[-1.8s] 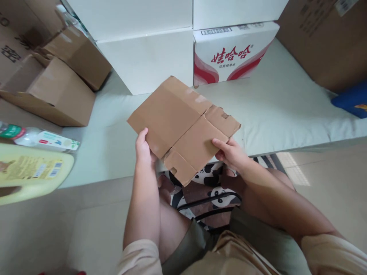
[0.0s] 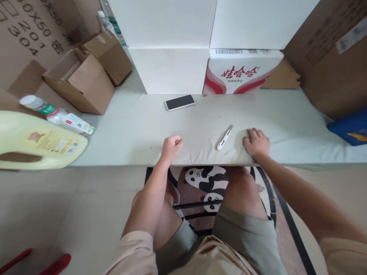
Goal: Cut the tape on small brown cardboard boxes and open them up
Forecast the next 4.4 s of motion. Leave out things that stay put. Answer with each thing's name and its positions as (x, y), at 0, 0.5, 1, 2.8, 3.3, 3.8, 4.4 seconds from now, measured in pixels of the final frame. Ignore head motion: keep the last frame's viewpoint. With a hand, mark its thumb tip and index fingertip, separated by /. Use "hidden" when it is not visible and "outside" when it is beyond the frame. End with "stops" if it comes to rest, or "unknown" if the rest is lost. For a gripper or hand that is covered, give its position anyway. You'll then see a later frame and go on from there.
small brown cardboard box: (81, 82) (81, 82) (81, 82) (204, 139) (179, 139) (193, 139) (195, 138)
left hand: (182, 142)/(174, 147) (172, 136)/(163, 143) (144, 135)/(136, 144) (144, 123)/(162, 130) (138, 120)/(160, 129) unknown
right hand: (247, 137)/(248, 131) (246, 139)/(245, 132) (156, 108)/(152, 108) (211, 142)/(220, 124) (213, 138)/(206, 135) (242, 139)/(236, 139) (268, 145)/(244, 143)

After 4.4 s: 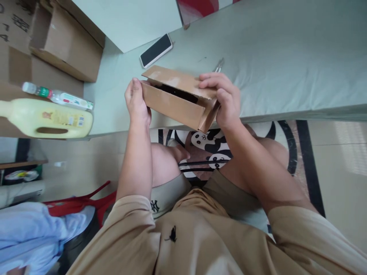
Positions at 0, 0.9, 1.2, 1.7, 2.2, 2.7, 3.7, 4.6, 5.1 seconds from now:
small brown cardboard box: (179, 98) (185, 99) (186, 98) (146, 71) (184, 74) (176, 76) stops
white utility knife: (219, 67) (219, 67) (219, 67) (219, 67) (219, 67) (219, 67) (204, 72) (179, 116) (177, 118)
left hand: (129, 76)/(145, 88) (143, 80)/(150, 82) (140, 82)/(144, 84) (137, 87)/(145, 88) (173, 102)/(173, 104) (163, 109)/(170, 98) (163, 107)/(170, 96) (175, 108)/(176, 102) (175, 108)/(175, 99)
right hand: (218, 88)/(197, 91) (207, 87)/(196, 85) (225, 84)/(218, 79) (189, 112)/(179, 98) (193, 111)/(183, 89) (197, 99)/(187, 86) (209, 86)/(204, 83) (184, 125)/(181, 124) (177, 133)/(180, 138)

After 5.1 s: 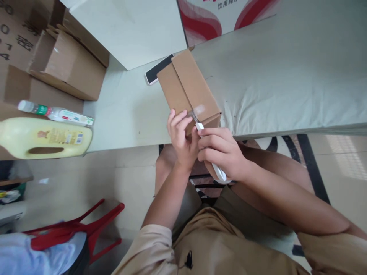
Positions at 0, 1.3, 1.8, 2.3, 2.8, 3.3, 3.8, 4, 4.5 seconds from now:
small brown cardboard box: (188, 93) (188, 92) (188, 91) (189, 93) (189, 93) (174, 98) (182, 105) (184, 103) (190, 99)
white utility knife: (209, 147) (203, 150) (215, 155) (315, 84) (238, 96) (237, 89) stops
left hand: (193, 129)/(193, 120) (191, 129)/(193, 121) (190, 131)/(192, 120) (191, 130)/(191, 121) (190, 131)/(191, 121) (160, 133)/(145, 128) (163, 135)/(149, 130) (166, 135)/(153, 129) (171, 132)/(169, 132)
right hand: (199, 156)/(200, 161) (193, 147)/(193, 154) (200, 165)/(198, 169) (293, 115)/(252, 102) (222, 116)/(229, 99) (218, 111)/(215, 109) (215, 116)/(210, 106) (214, 120)/(209, 96) (205, 129)/(205, 117)

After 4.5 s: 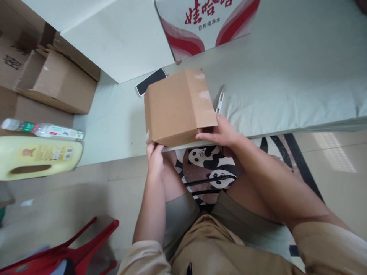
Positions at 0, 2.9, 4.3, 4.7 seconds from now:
small brown cardboard box: (179, 109) (166, 136) (174, 95) (161, 99)
left hand: (163, 142)/(161, 141) (133, 146)/(140, 144) (143, 109)/(150, 106) (126, 109)/(141, 103)
right hand: (194, 137)/(194, 125) (212, 99)/(204, 113) (202, 106)/(206, 119) (205, 113)/(216, 123)

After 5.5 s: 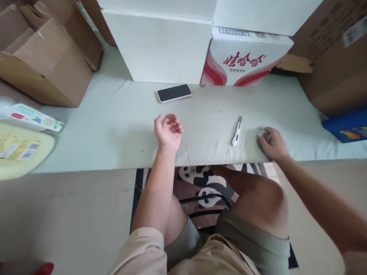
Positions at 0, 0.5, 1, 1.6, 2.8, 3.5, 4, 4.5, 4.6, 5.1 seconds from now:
small brown cardboard box: (46, 65) (46, 65) (46, 65) (46, 65) (190, 117) (205, 136) (199, 137) (199, 130) (201, 133) (204, 136)
left hand: (162, 114)/(174, 119) (160, 116)/(169, 120) (136, 124)/(134, 133) (131, 125)/(128, 134) (97, 124)/(111, 136) (159, 114)/(169, 110) unknown
right hand: (263, 135)/(266, 130) (258, 139)/(257, 134) (255, 132)/(256, 132) (73, 114)/(39, 90) (192, 127)/(180, 122) unknown

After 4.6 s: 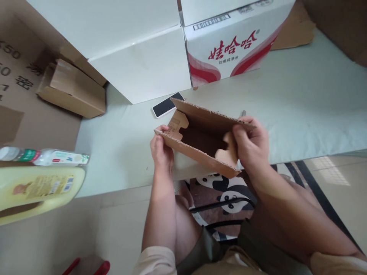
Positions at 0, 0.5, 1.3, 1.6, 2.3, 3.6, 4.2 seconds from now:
small brown cardboard box: (204, 137) (203, 142) (202, 144) (202, 144) (200, 145) (200, 119) (185, 135)
white utility knife: (243, 115) (243, 115) (243, 115) (243, 115) (243, 115) hidden (240, 127)
left hand: (156, 135)/(167, 131) (158, 135)/(169, 131) (161, 134)/(170, 133) (161, 134)/(170, 132) (169, 131)/(166, 122) (195, 144)/(195, 142) (173, 142)/(181, 128)
right hand: (236, 122)/(234, 127) (230, 130)/(228, 128) (230, 131)/(228, 130) (230, 131)/(229, 130) (237, 137)/(224, 141) (224, 145)/(216, 131) (233, 132)/(234, 126)

